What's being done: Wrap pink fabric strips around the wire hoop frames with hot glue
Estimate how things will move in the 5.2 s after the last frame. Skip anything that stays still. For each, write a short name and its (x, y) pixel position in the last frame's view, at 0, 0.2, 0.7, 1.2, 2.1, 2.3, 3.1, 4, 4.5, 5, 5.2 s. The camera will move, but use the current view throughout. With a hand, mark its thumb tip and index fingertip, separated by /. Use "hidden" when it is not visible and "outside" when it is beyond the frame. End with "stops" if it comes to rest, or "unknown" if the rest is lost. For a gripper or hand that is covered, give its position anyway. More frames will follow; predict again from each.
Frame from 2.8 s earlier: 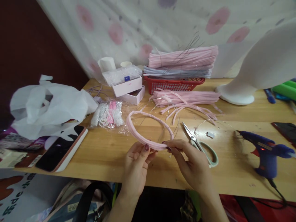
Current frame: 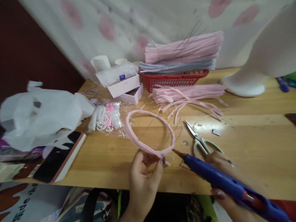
pink-wrapped wire hoop frame: (150, 133) (150, 132) (150, 131) (150, 132) (146, 128) (145, 128) (145, 129) (145, 130) (143, 129) (142, 130) (145, 129)
blue hot glue gun: (229, 187) (227, 188) (218, 184) (219, 185) (223, 171) (219, 169) (211, 166) (212, 169) (272, 150) (282, 156) (282, 156)
left hand: (165, 157)/(156, 152) (166, 156)/(158, 151) (166, 158)/(158, 150) (167, 158)/(158, 151) (152, 148)/(145, 141) (151, 149)/(143, 142) (150, 151)/(143, 144) (149, 151)/(142, 145) (149, 152)/(141, 145) (149, 152)/(140, 143) (152, 151)/(144, 144)
right hand: (212, 193)/(207, 179) (205, 191)/(204, 184) (193, 183)/(201, 182) (192, 182)/(203, 183) (204, 167)/(210, 176) (199, 164)/(202, 173) (190, 161)/(201, 173) (190, 165)/(201, 175) (251, 143)/(250, 147) (271, 166)/outside (239, 173)/(248, 177)

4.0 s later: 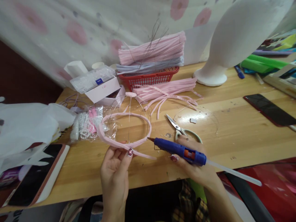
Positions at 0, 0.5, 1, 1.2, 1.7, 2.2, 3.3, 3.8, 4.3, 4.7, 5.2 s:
pink-wrapped wire hoop frame: (125, 129) (124, 128) (123, 129) (124, 128) (124, 130) (123, 131) (134, 130) (140, 128) (144, 129) stops
blue hot glue gun: (180, 152) (231, 126) (235, 130) stops
left hand: (131, 148)/(124, 144) (131, 149)/(124, 144) (131, 149)/(123, 143) (133, 147)/(126, 143) (119, 146)/(125, 150) (119, 147)/(121, 151) (119, 142)/(117, 144) (132, 140)/(137, 140) (136, 141)/(136, 139) (147, 149)/(147, 147) (151, 145)/(149, 144)
right hand: (167, 153)/(179, 159) (217, 124)/(219, 127) (232, 139)/(259, 150) (207, 150)/(215, 152) (155, 147)/(156, 154) (154, 137)/(157, 144) (151, 134)/(157, 136) (157, 134)/(162, 138) (161, 139)/(159, 139) (161, 140)/(156, 142) (161, 143)/(156, 143)

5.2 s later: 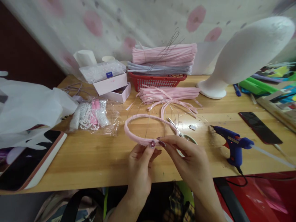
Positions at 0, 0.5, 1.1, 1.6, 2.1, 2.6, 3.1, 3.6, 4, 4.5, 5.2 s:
pink-wrapped wire hoop frame: (151, 128) (154, 126) (156, 127) (156, 126) (156, 130) (162, 132) (167, 144) (166, 147) (163, 147) (154, 147) (154, 148)
left hand: (156, 143)/(153, 143) (159, 139)/(156, 141) (164, 138)/(164, 141) (159, 136)/(160, 135) (144, 133)/(150, 133) (137, 141)/(131, 141) (154, 151)/(147, 146) (155, 162)/(141, 157) (154, 161)/(141, 158) (159, 170)/(151, 150) (145, 156)/(145, 165)
right hand: (164, 143)/(159, 143) (191, 145)/(194, 141) (185, 150)/(183, 144) (177, 141)/(172, 140) (179, 144)/(173, 145) (187, 147)/(183, 149) (201, 149)/(198, 155) (200, 150)/(197, 157) (197, 150)/(193, 155) (187, 155)/(182, 162) (177, 162)/(169, 163)

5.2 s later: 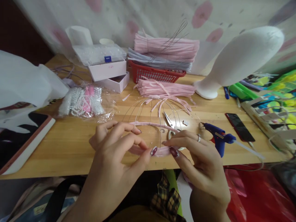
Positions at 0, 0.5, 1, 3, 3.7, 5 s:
pink-wrapped wire hoop frame: (152, 137) (152, 136) (157, 131) (165, 127) (166, 136) (155, 120)
left hand: (143, 144)/(142, 152) (144, 142)/(144, 150) (134, 128)/(137, 130) (128, 138)/(124, 137) (134, 151)/(135, 151) (140, 121)/(138, 119)
right hand: (172, 150)/(166, 151) (173, 147)/(170, 152) (183, 138)/(181, 143) (197, 126)/(195, 135) unknown

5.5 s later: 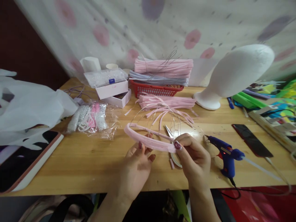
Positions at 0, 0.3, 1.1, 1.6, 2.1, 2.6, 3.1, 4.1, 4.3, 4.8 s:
pink-wrapped wire hoop frame: (152, 134) (150, 136) (148, 137) (148, 138) (149, 139) (149, 139) (151, 139) (150, 137) (148, 136) (146, 140)
left hand: (142, 140)/(145, 136) (150, 148)/(153, 143) (147, 147)/(152, 144) (131, 147)/(137, 139) (134, 144)/(131, 140) (152, 148)/(152, 150) (152, 149)/(151, 150) (155, 147)/(150, 147) (155, 147)/(148, 146) (153, 153)/(147, 151)
right hand: (177, 143)/(177, 153) (172, 144)/(174, 154) (170, 146)/(173, 156) (171, 144)/(174, 155) (171, 146)/(174, 157) (166, 150)/(169, 159) (166, 150)/(168, 159) (172, 148)/(174, 141) (166, 148)/(167, 146) (166, 152)/(164, 154)

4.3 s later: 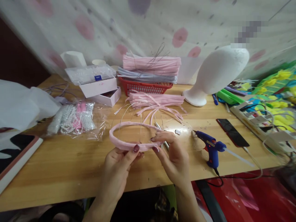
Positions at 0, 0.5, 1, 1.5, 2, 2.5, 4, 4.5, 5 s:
blue hot glue gun: (210, 144) (210, 144) (210, 144) (210, 144) (210, 144) (210, 144) hidden (202, 181) (196, 176)
left hand: (142, 145)/(136, 144) (141, 151)/(135, 150) (140, 150)/(136, 150) (150, 159)/(139, 154) (148, 156)/(139, 156) (146, 149)/(142, 151) (143, 145)/(137, 147) (143, 145)/(139, 149) (144, 144)/(140, 148)
right hand: (155, 145)/(155, 143) (155, 149)/(153, 151) (152, 147)/(151, 155) (154, 148)/(153, 155) (155, 148)/(154, 155) (152, 145)/(150, 150) unknown

